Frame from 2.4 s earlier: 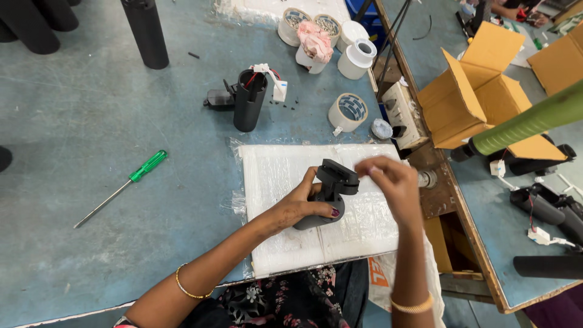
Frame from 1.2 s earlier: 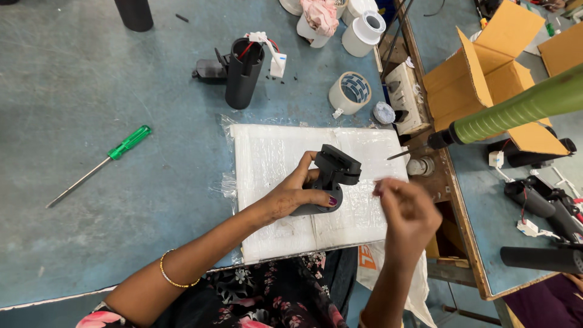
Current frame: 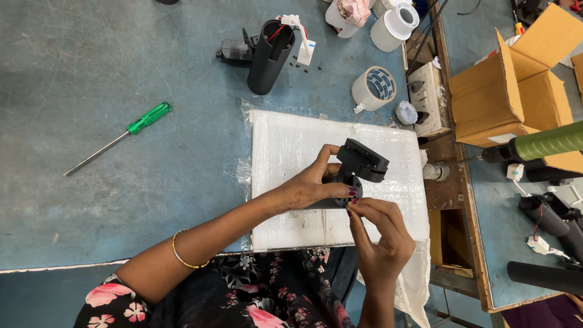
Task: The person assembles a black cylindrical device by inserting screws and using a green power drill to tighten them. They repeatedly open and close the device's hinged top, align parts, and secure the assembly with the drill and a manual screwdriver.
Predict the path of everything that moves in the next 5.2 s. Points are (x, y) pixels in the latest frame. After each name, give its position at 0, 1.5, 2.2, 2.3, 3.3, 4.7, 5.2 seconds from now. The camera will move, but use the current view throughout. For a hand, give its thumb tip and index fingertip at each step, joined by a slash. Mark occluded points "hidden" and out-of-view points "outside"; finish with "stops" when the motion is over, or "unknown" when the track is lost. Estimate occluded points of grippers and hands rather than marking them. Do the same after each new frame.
small black screw: hidden (322, 60) (330, 72) (335, 84) (356, 193) (363, 206) hidden
left hand: (348, 193)/(345, 156) (356, 188)/(353, 152) (355, 191)/(354, 156) (354, 190)/(354, 155) (348, 190)/(342, 154) (345, 194)/(329, 160) (354, 189)/(334, 159)
right hand: (349, 210)/(354, 204) (358, 95)/(358, 89) (328, 69)/(333, 68) (334, 84)/(339, 83) (354, 196)/(357, 189) (366, 208)/(368, 199) (357, 182)/(349, 176)

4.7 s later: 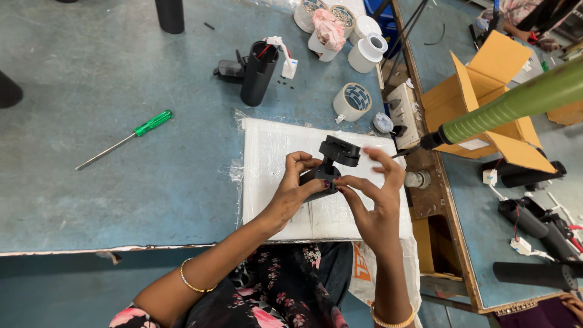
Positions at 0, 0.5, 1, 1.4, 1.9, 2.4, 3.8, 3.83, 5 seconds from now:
green power drill: (506, 108) (506, 108) (506, 108) (506, 108) (531, 139) (510, 146) (491, 145) (493, 144) (478, 111)
right hand: (340, 191)/(341, 182) (332, 171)/(324, 164) (337, 174)/(321, 164) outside outside/(504, 149) outside/(501, 142) (570, 152)/(478, 143) (578, 153)/(479, 142) outside/(454, 102)

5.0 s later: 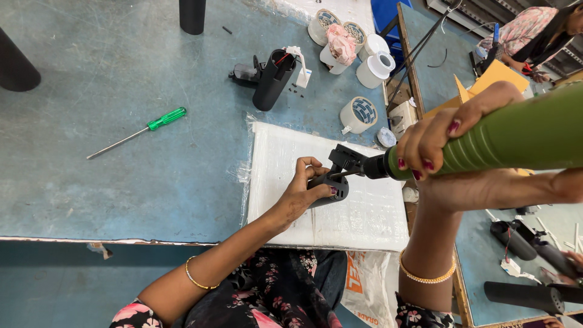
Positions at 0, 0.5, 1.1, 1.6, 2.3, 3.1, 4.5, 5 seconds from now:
green power drill: (492, 139) (480, 129) (506, 133) (522, 163) (508, 140) (493, 122) (491, 152) (493, 155)
left hand: (331, 191)/(319, 164) (331, 189)/(319, 166) (328, 188)/(316, 164) (327, 187)/(316, 162) (326, 188)/(316, 163) (326, 187)/(328, 170) (330, 188)/(338, 180) (329, 185)/(338, 178)
right hand: outside/(467, 128) outside/(444, 134) outside/(476, 129) outside/(507, 148) outside/(491, 129) outside/(465, 133) outside/(488, 144) outside/(491, 140)

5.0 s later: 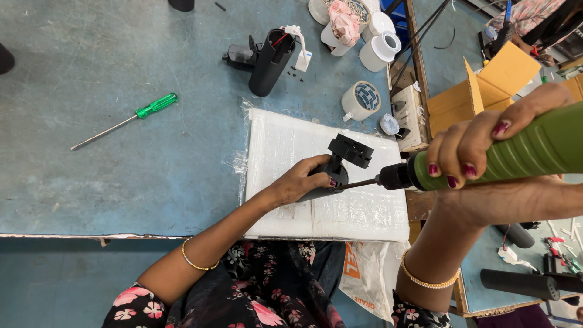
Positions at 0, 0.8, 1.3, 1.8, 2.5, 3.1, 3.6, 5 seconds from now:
green power drill: (512, 153) (516, 159) (503, 169) (500, 171) (517, 137) (497, 131) (515, 137) (511, 150)
left hand: (330, 179)/(338, 170) (333, 185)/(340, 168) (330, 204)/(332, 179) (328, 202)/(330, 179) (330, 198)/(332, 175) (330, 203)/(328, 182) stops
right hand: outside/(509, 136) outside/(504, 140) (516, 167)/(496, 151) (503, 161)/(483, 150) (507, 130)/(492, 118) (483, 116)/(462, 121) (518, 121)/(502, 113) (521, 141)/(504, 126)

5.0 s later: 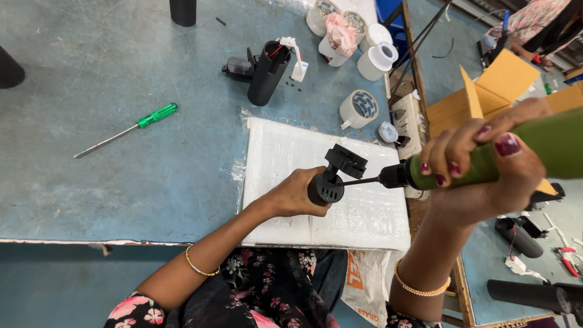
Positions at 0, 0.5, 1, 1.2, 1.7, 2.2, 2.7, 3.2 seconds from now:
black cylindrical device with hinged top: (328, 184) (320, 185) (311, 186) (312, 192) (311, 184) (314, 188) (315, 186) (82, 69)
green power drill: (506, 156) (504, 153) (498, 148) (481, 135) stops
left hand: (326, 210)/(327, 190) (321, 208)/(326, 184) (311, 213)/(318, 176) (307, 215)/(314, 178) (313, 213)/(311, 175) (313, 213)/(312, 177) (315, 208)/(314, 176) (130, 80)/(94, 69)
right hand: (513, 147)/(495, 132) (526, 148)/(499, 146) (430, 185)/(482, 178) (321, 179)/(336, 156) (309, 195)/(329, 176) (288, 207)/(305, 198) (302, 210)/(326, 196) (310, 182)/(315, 175)

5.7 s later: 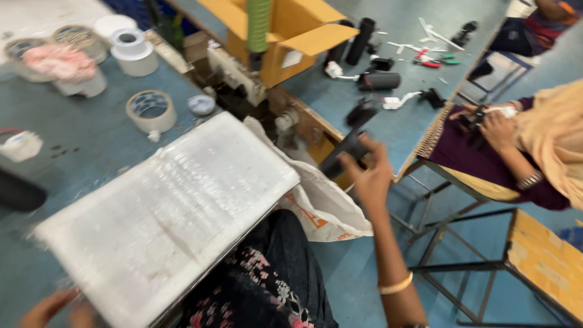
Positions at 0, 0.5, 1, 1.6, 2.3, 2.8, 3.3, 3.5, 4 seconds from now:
black cylindrical device with hinged top: (349, 149) (139, 236) (126, 238) (131, 235) (140, 239) (137, 237) stops
small black screw: hidden hidden hidden hidden hidden (89, 139) (150, 195) (165, 220) (156, 225)
left hand: (95, 278)/(78, 264) (165, 232)/(176, 212) (174, 234)/(176, 211) (168, 234)/(155, 205) (164, 225)/(184, 217) (165, 230)/(183, 217) (167, 233)/(186, 217) stops
right hand: (340, 159)/(360, 142) (163, 262)/(163, 228) (124, 214)/(119, 183) (124, 200)/(132, 189) (105, 142)/(97, 138) (91, 140)/(91, 137) (152, 197)/(149, 189) (173, 224)/(168, 215) (169, 226)/(160, 219)

